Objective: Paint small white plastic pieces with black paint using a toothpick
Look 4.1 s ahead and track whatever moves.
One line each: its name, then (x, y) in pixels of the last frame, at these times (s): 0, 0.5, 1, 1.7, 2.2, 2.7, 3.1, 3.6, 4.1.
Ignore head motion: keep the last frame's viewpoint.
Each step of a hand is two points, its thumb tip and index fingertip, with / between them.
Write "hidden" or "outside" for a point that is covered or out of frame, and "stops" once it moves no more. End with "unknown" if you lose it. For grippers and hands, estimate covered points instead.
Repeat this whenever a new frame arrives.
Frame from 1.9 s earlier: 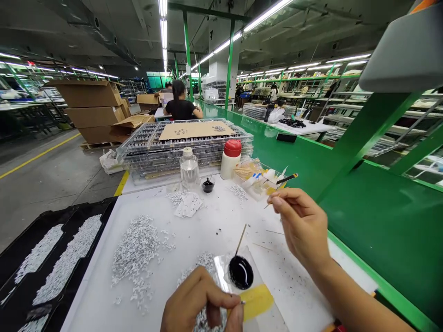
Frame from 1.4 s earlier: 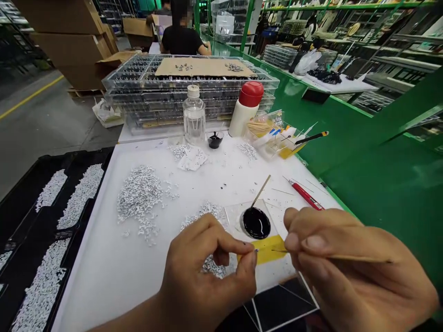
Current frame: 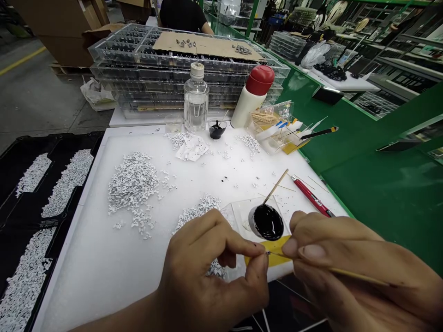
wooden toothpick: (329, 269) (338, 276) (337, 277) (342, 280) (335, 278) stops
right hand: (286, 254)/(302, 257) (295, 261)/(302, 261) (298, 262)/(300, 261) (297, 265)/(302, 265) (297, 264)/(302, 264) (287, 259)/(295, 261) (290, 257)/(298, 260) (291, 262)/(297, 260) (279, 294)/(303, 288)

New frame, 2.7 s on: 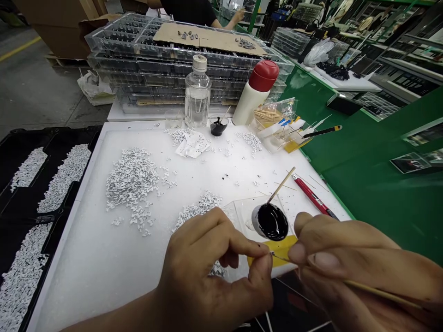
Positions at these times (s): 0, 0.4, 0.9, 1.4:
right hand: (295, 262)/(304, 264) (298, 259)/(308, 262) (300, 265)/(306, 263) (286, 297)/(311, 292)

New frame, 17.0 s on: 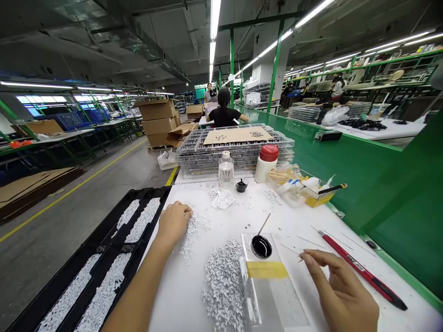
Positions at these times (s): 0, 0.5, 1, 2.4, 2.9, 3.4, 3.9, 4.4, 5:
wooden toothpick: (313, 255) (312, 261) (309, 264) (321, 246) (288, 241) (289, 251) (276, 244) (271, 240) (271, 241)
small white plastic piece: hidden hidden hidden (237, 277) (257, 265) stops
left hand: (193, 211)/(190, 207) (186, 196)/(182, 187) (197, 281)/(192, 279) (231, 280)/(228, 280) (251, 262)/(253, 267) (250, 258)/(251, 265) stops
right hand: (305, 258)/(306, 255) (307, 260)/(310, 256) (303, 260)/(305, 253) (309, 243)/(317, 242) (279, 241)/(281, 234) (276, 255)/(273, 241) (267, 244)/(265, 240) (263, 237)/(263, 235) (261, 239)/(263, 238)

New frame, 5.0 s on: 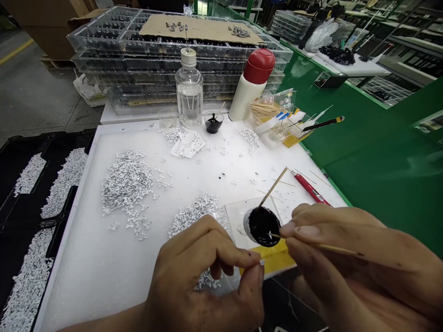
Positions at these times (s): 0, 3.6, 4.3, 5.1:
wooden toothpick: (317, 244) (346, 266) (315, 246) hidden
right hand: (277, 228)/(297, 240) (279, 248)/(304, 249) (276, 234)/(288, 237) unknown

